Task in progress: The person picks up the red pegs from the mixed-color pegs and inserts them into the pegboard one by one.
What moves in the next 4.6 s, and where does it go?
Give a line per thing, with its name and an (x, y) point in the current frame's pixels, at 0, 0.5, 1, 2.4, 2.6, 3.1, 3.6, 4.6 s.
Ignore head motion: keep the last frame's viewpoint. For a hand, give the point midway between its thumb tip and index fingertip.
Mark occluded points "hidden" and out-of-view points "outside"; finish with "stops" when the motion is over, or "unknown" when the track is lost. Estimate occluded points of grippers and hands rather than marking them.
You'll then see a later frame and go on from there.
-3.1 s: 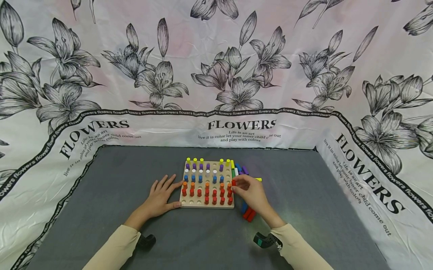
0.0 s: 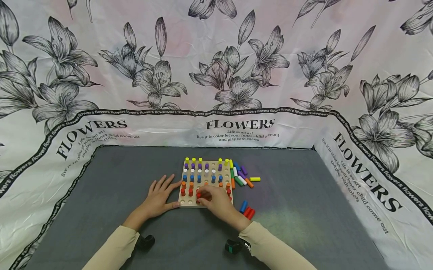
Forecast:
right hand: (200, 195) (200, 196) (199, 198) (209, 193) (215, 191) (235, 191) (246, 203) (246, 210)

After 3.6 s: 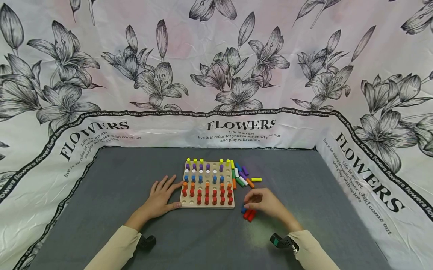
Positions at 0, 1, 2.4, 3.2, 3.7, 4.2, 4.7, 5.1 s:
red wooden peg: (248, 214) (247, 215) (244, 208) (242, 203) (238, 199) (236, 196) (233, 193) (229, 189)
right hand: (247, 204) (247, 210) (245, 208) (242, 203) (240, 200) (238, 197) (236, 194) (231, 190)

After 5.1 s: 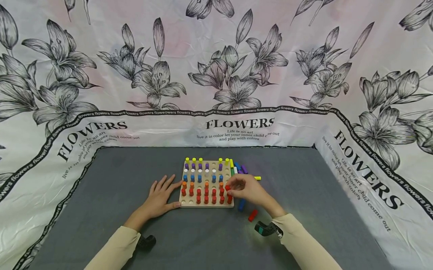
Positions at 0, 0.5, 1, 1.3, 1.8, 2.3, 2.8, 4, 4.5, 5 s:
red wooden peg: (228, 188) (222, 187) (215, 186) (209, 185) (200, 186) (192, 190) (191, 193) (191, 197) stops
right hand: (230, 189) (224, 188) (217, 186) (212, 186) (203, 186) (196, 190) (193, 193) stops

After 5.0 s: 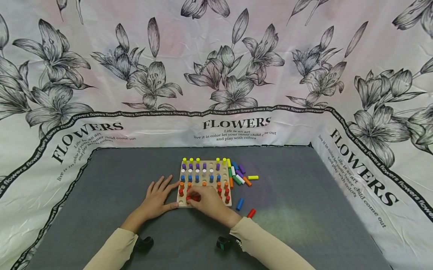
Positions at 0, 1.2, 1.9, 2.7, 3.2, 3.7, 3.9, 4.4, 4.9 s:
red wooden peg: (252, 214) (252, 214) (249, 214) (240, 206) (228, 195) (217, 189) (212, 188) (199, 187) (189, 187)
right hand: (191, 197) (236, 193) (249, 213) (242, 206) (231, 197) (220, 190) (215, 189) (203, 188) (192, 188)

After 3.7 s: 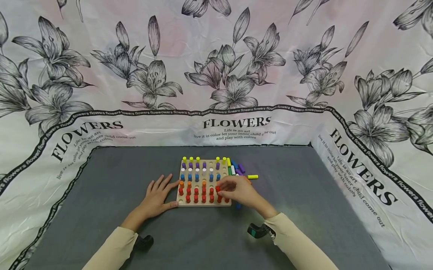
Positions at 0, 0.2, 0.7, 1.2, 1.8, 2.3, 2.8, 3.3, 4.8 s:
red wooden peg: (219, 189) (214, 188) (201, 187) (190, 187) (182, 191) (180, 193) (180, 194) (180, 196) hidden
right hand: (221, 190) (216, 189) (203, 188) (192, 188) (184, 191) (182, 193) stops

